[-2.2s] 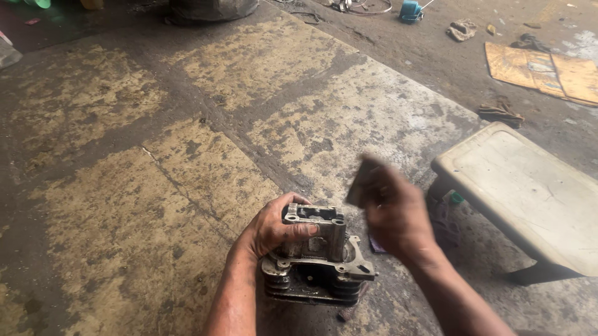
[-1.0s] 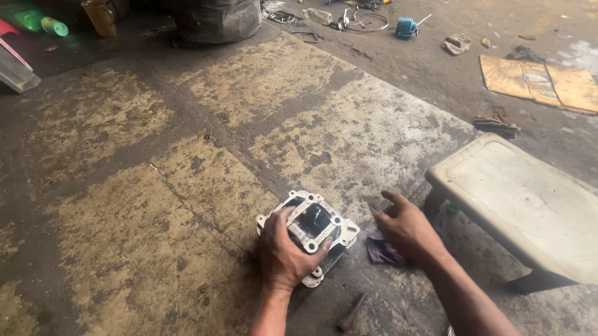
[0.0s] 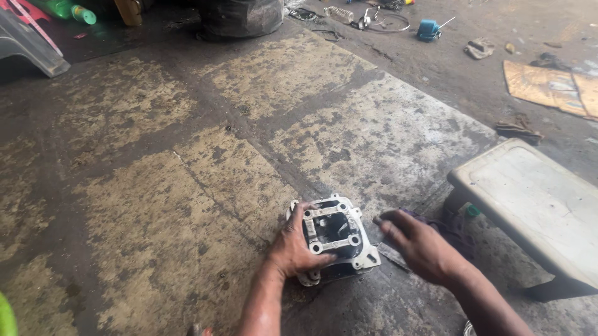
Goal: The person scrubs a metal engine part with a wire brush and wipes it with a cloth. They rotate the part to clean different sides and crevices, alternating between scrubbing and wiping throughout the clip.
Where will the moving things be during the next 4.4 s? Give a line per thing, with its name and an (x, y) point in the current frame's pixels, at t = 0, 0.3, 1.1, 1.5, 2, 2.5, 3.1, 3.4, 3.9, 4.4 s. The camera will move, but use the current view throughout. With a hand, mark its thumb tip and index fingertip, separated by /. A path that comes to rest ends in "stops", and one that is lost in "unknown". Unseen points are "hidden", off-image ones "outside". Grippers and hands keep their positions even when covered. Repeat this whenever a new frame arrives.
small dark scrubbing tool: (385, 222) (368, 214) (350, 207) (336, 211) (332, 211) (372, 223) (358, 196) (389, 227) (358, 220) (359, 246)
left hand: (339, 260)/(308, 202) (358, 252)/(314, 196) (354, 255)/(328, 197) (347, 253)/(327, 188) (342, 253)/(322, 184) (343, 258)/(321, 186) (345, 257)/(321, 188) (342, 256)/(326, 189) (342, 261)/(329, 202) (342, 261)/(330, 201)
right hand: (382, 231)/(379, 222) (364, 220)/(361, 212) (356, 206)/(349, 210) (344, 214)/(340, 215) (353, 214)/(350, 220) (367, 221)/(358, 222) (363, 206)/(364, 213) (380, 235)/(373, 228) (357, 230)/(354, 232) (364, 240)/(368, 243)

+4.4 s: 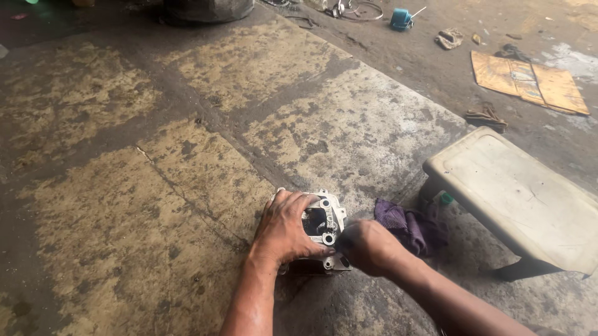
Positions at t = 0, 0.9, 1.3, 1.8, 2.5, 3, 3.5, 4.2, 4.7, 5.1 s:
small dark scrubbing tool: (346, 239) (345, 232) (345, 229) (345, 214) (348, 236) (348, 221) (348, 238) (347, 223) hidden hidden
right hand: (350, 233)/(354, 235) (344, 228)/(353, 237) (342, 223)/(352, 230) (343, 215)/(353, 227) (345, 231)/(354, 237) (344, 229)/(348, 237) (349, 232)/(356, 236) (348, 228)/(352, 230) (397, 226)/(397, 216) (418, 174)/(424, 194)

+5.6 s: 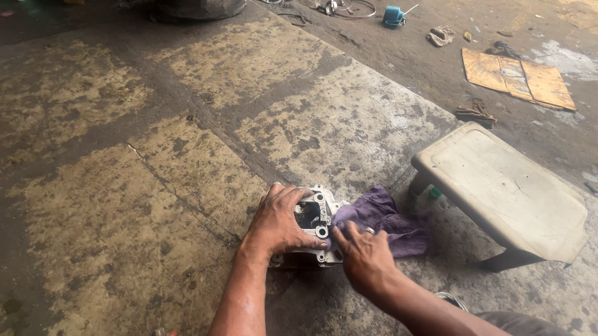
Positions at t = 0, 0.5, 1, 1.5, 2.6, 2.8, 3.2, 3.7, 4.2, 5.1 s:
purple cloth: (380, 222) (377, 225) (373, 218) (373, 215) (372, 213) (373, 214) (365, 222) (364, 228) (369, 228) (382, 226)
left hand: (322, 253)/(308, 192) (325, 250)/(308, 190) (324, 252)/(307, 192) (324, 249)/(308, 188) (322, 247)/(308, 188) (322, 247)/(308, 189) (324, 249)/(311, 188) (321, 240)/(311, 189) (325, 240)/(310, 188) (295, 241)/(301, 180)
right hand: (361, 259)/(337, 225) (364, 250)/(339, 229) (353, 224)/(323, 200) (353, 246)/(333, 209) (350, 222)/(332, 198) (351, 231)/(330, 198) (366, 241)/(365, 232) (339, 282)/(338, 237) (345, 274)/(330, 235) (352, 206)/(357, 194)

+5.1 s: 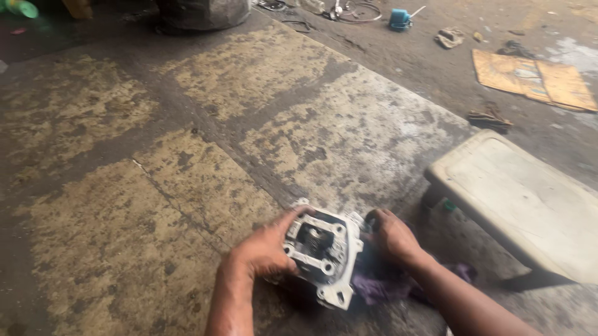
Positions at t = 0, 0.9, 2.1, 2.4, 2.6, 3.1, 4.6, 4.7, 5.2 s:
metal engine cylinder head: (320, 254) (306, 237) stops
flat metal scraper blade: (372, 224) (353, 217) hidden hidden hidden (342, 228) hidden hidden hidden
left hand: (298, 272)/(305, 203) (308, 259)/(280, 187) (308, 254)/(289, 192) stops
right hand: (361, 229)/(366, 216) (358, 218)/(361, 217) (334, 239)/(335, 239) (340, 234)/(338, 229) (335, 240)/(337, 234) (348, 234)/(350, 235) (342, 243)/(337, 238) (348, 242)/(339, 228) (340, 244)/(336, 238)

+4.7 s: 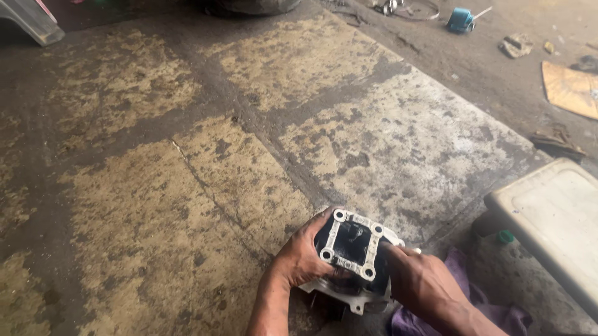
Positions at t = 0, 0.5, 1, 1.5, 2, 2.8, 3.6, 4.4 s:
metal engine cylinder head: (350, 259) (349, 261) (351, 263) (361, 264) (384, 300) (384, 300) (366, 283) (395, 319)
purple cloth: (458, 301) (458, 301) (458, 301) (458, 301) (458, 301) (458, 301) (458, 301) (491, 331)
flat metal scraper blade: hidden hidden hidden (400, 271) (434, 253) (441, 280) (441, 265) hidden
left hand: (351, 283)/(334, 208) (350, 281)/(331, 207) (351, 284)/(337, 209) (356, 282)/(338, 204) (431, 260)/(425, 258) (333, 290)/(297, 220) (331, 273)/(334, 209) outside/(450, 256)
right hand: (390, 271)/(381, 252) (380, 271)/(375, 262) (378, 273)/(379, 273) (413, 274)/(423, 286) (440, 283)/(426, 287) (452, 288)/(450, 285) (452, 271)/(434, 260) (556, 322)/(499, 293)

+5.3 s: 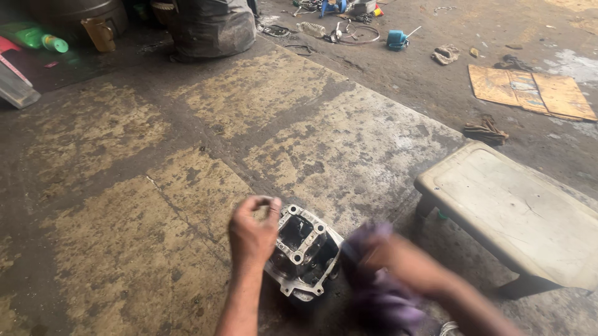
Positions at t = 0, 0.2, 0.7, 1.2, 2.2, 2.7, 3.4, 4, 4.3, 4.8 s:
metal engine cylinder head: (301, 253) (287, 248) (283, 246) (295, 249) (292, 250) (291, 250) (295, 249) (294, 254) (294, 250) (299, 243)
purple cloth: (381, 278) (337, 267) (343, 275) (383, 283) (334, 268) (342, 277) (339, 282) (334, 276) (400, 286) (366, 276)
left hand: (283, 202)/(276, 204) (291, 213)/(283, 204) (282, 220)/(281, 203) (284, 219)/(283, 206) (285, 219)/(285, 208) (284, 221)/(283, 208) (285, 220)/(284, 208) (285, 220)/(285, 206) (282, 218)/(281, 207) (315, 263)/(272, 213)
right hand: (368, 247)/(354, 253) (327, 301)/(319, 285) (320, 277)/(323, 274) (360, 241)/(354, 245) (323, 284)/(319, 256) (330, 285)/(319, 261) (318, 273)/(319, 266) (324, 282)/(319, 268) (376, 262)/(375, 258) (361, 254)/(359, 267)

